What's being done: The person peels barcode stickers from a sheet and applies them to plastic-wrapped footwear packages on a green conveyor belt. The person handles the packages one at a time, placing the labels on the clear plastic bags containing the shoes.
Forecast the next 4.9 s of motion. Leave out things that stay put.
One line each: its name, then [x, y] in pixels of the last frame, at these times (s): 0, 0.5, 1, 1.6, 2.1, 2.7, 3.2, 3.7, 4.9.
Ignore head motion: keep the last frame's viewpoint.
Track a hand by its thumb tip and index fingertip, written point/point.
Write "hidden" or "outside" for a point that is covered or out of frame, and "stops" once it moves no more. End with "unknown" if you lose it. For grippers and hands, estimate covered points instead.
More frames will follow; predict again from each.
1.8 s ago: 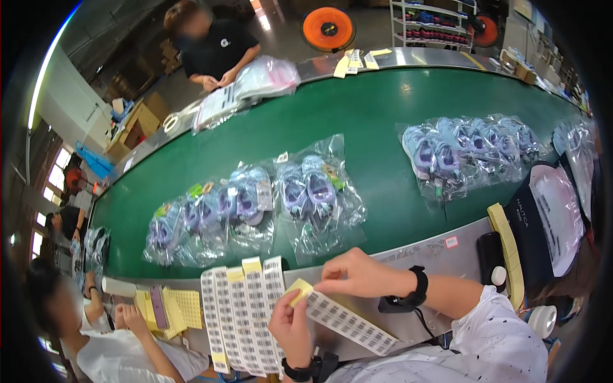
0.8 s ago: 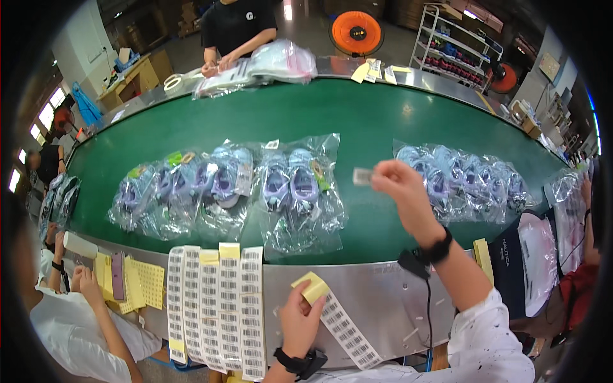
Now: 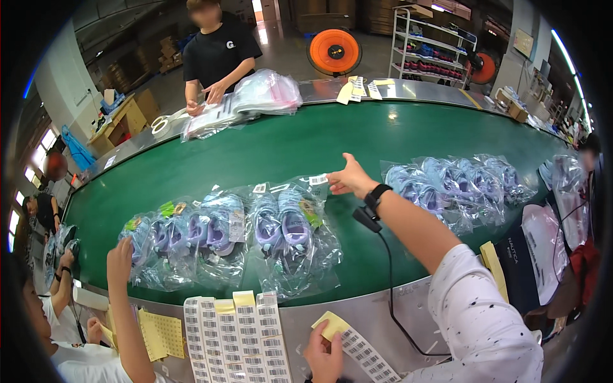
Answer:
barcode sticker strip with yellow backing: [358, 349] [351, 346] [350, 361] [359, 356] [362, 341] [363, 333] [371, 333] [374, 334] [354, 347]
bagged pair of blue shoes: [412, 191] [393, 198] [313, 219] stops
white barcode sticker: [319, 179] [304, 185] stops
white barcode sticker: hidden hidden hidden hidden hidden [369, 175] [370, 159] [348, 174] [325, 182]
left hand: [336, 335]/[324, 322] [332, 329]/[314, 311] [316, 338]/[313, 330] [334, 330]/[333, 324] [345, 332]/[331, 309] [339, 325]/[319, 307] [344, 324]/[330, 309] [344, 326]/[332, 312] [334, 326]/[326, 315]
right hand: [330, 176]/[343, 157] [401, 207]/[410, 184] [339, 331]/[336, 326] [353, 326]/[352, 321] [363, 316]/[363, 310] [375, 194]/[375, 179] [364, 175]/[369, 163] [346, 171]/[346, 171] [357, 320]/[358, 316]

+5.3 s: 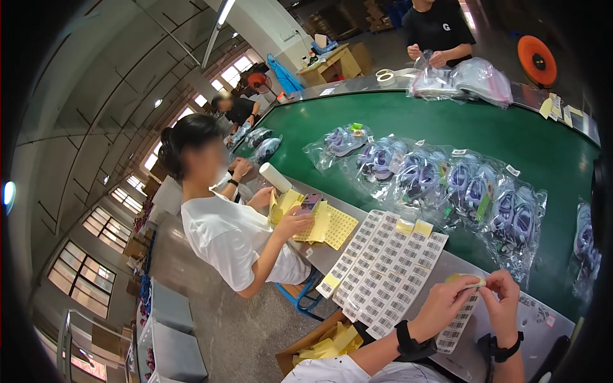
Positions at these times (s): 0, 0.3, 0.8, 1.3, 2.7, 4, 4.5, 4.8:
barcode sticker strip with yellow backing: [458, 316] [463, 317] [482, 315] [478, 321] [473, 325] [473, 323] [485, 304] [483, 312]
bagged pair of blue shoes: [585, 242] [585, 242] [585, 242] [585, 242] [585, 242] [530, 214] [495, 205] [495, 205]
white barcode sticker: hidden hidden hidden [523, 190] [531, 176] [479, 178] stops
left hand: [471, 290]/[476, 277] [476, 289]/[482, 277] [480, 298]/[481, 274] [482, 297]/[481, 279] [472, 304]/[474, 291] [483, 297]/[486, 281] [478, 290]/[484, 277] [478, 304]/[483, 290]
right hand: [483, 287]/[484, 287] [492, 288]/[494, 286] [501, 292]/[502, 291] [561, 214]/[567, 198] [534, 183]/[536, 184] [548, 210]/[549, 201] [490, 310]/[491, 311] [491, 313]/[491, 316]

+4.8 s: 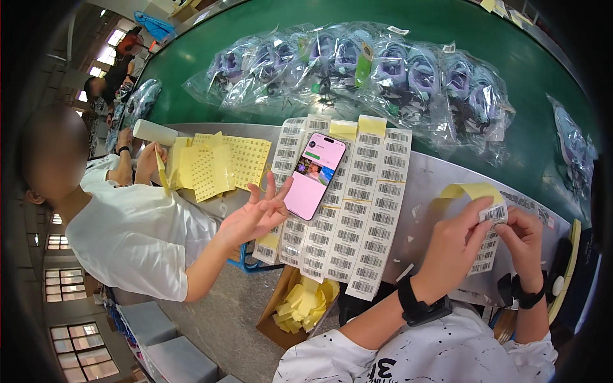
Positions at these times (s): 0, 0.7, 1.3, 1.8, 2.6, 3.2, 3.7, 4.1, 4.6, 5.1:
barcode sticker strip with yellow backing: [489, 230] [491, 244] [460, 232] [452, 230] [432, 224] [432, 231] [437, 233] [443, 232] [444, 226] [433, 207]
bagged pair of blue shoes: [573, 153] [573, 153] [573, 153] [573, 153] [573, 153] [573, 153] [573, 153] [523, 109] [475, 93] [442, 87]
white barcode sticker: hidden hidden [508, 64] [459, 50] [461, 43] [432, 56] [423, 61] [411, 53] stops
left hand: [485, 223]/[486, 202] [487, 226]/[489, 203] [445, 208]/[441, 190] [441, 209]/[435, 189] [413, 203]/[409, 183] [413, 208]/[409, 190] [417, 210]/[414, 191] [421, 208]/[419, 190] [421, 193]/[422, 183] [431, 182]/[430, 165]
right hand: [497, 228]/[497, 231] [505, 225]/[509, 219] [497, 87]/[508, 75] [461, 85]/[464, 52] [463, 49]/[465, 50] [438, 54]/[436, 57] [434, 61]/[435, 62] [523, 70]/[525, 73] [498, 108]/[497, 88] [437, 193]/[430, 188]

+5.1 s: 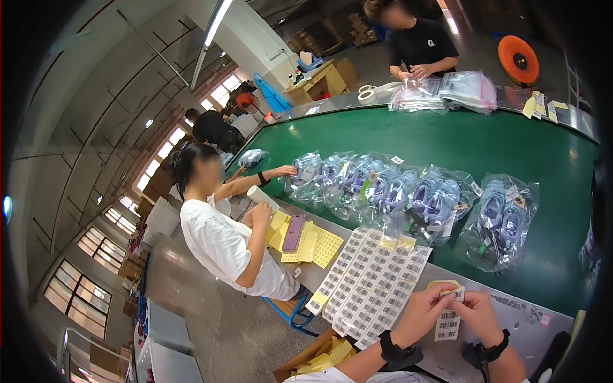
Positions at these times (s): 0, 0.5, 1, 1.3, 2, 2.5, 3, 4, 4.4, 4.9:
bagged pair of blue shoes: hidden hidden hidden hidden hidden hidden hidden hidden [564, 223] [516, 213]
white barcode sticker: hidden hidden hidden hidden hidden [528, 202] [511, 152] [505, 198] [502, 195] hidden
left hand: [450, 296]/[454, 284] [458, 296]/[461, 287] [458, 298]/[461, 288] [458, 293]/[461, 284] [464, 301]/[464, 277] [454, 307]/[452, 289] [451, 312]/[453, 297] [448, 312]/[451, 299] [451, 312]/[453, 298] [455, 306]/[458, 294]
right hand: [454, 304]/[450, 300] [472, 295]/[475, 290] [470, 297]/[472, 293] [471, 295]/[471, 290] [476, 293]/[478, 289] [535, 207]/[535, 208] [510, 185]/[519, 159] [514, 198]/[517, 196] [561, 192]/[567, 191] [529, 223]/[536, 201]

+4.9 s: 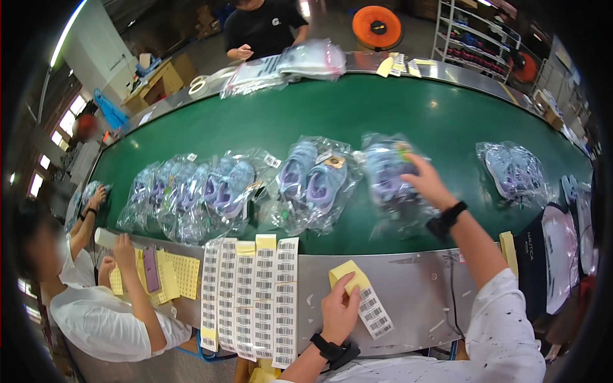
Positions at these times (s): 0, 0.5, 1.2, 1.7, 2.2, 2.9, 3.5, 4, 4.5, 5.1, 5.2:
barcode sticker strip with yellow backing: [365, 299] [349, 287] [352, 297] [352, 288] [313, 308] [315, 310] [317, 311] [325, 307] [310, 293] [333, 290] [339, 289]
bagged pair of blue shoes: [391, 175] [297, 178] stops
bagged pair of blue shoes: [508, 172] [508, 172] [508, 172] [508, 172] [508, 172] [508, 172] [508, 172] [433, 176] [356, 189] stops
white barcode sticker: hidden hidden hidden hidden [359, 134] [342, 136] [339, 142] stops
left hand: [355, 288]/[352, 275] [335, 288]/[333, 274] [352, 289]/[352, 278] [340, 293]/[332, 272] [309, 297]/[307, 289] [310, 301]/[310, 294] [309, 300]/[310, 292] [319, 295]/[317, 286] [290, 289]/[289, 275] [331, 293]/[332, 282] [333, 293]/[334, 282]
right hand: [405, 178]/[407, 155] [353, 287]/[355, 285] [366, 281]/[370, 279] [394, 236]/[398, 238] [355, 152]/[371, 139] [352, 138]/[355, 139] [392, 140]/[395, 127] [429, 158]/[432, 161] [320, 297]/[326, 297] [354, 283]/[356, 280] [357, 283]/[362, 279]

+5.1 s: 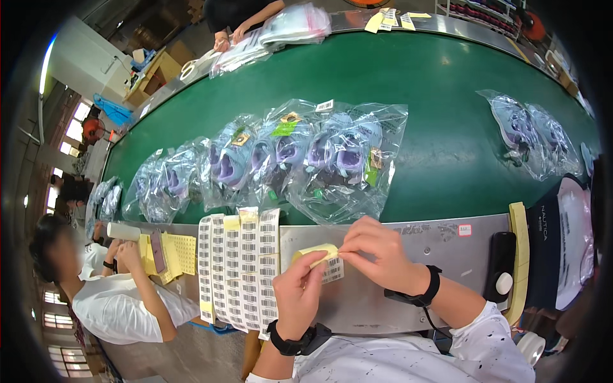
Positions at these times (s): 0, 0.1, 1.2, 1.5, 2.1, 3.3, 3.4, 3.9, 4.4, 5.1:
barcode sticker strip with yellow backing: [324, 262] [330, 262] [359, 288] [363, 287] [369, 289] [381, 286] [383, 285] [369, 260] [362, 275] [373, 266]
bagged pair of blue shoes: [513, 126] [513, 126] [513, 126] [513, 126] [513, 126] [479, 131] [440, 130] [382, 138] stops
white barcode sticker: hidden hidden [403, 90] [406, 92] [393, 114] [389, 119] [389, 119] hidden hidden hidden
left hand: [322, 265]/[323, 254] [325, 265]/[326, 253] [351, 278]/[343, 261] [355, 280]/[348, 263] [359, 281]/[352, 264] [373, 276]/[368, 261] [371, 275]/[366, 260] [373, 272]/[371, 260] [377, 271]/[377, 258] [371, 268]/[361, 246]
right hand: [345, 256]/[346, 252] [349, 255]/[353, 251] [415, 94]/[417, 96] [400, 122]/[411, 98] [398, 112]/[399, 112] [465, 133]/[465, 122] [429, 146]/[427, 135] [389, 273]/[390, 272] [389, 264]/[390, 258] [400, 255]/[407, 255]

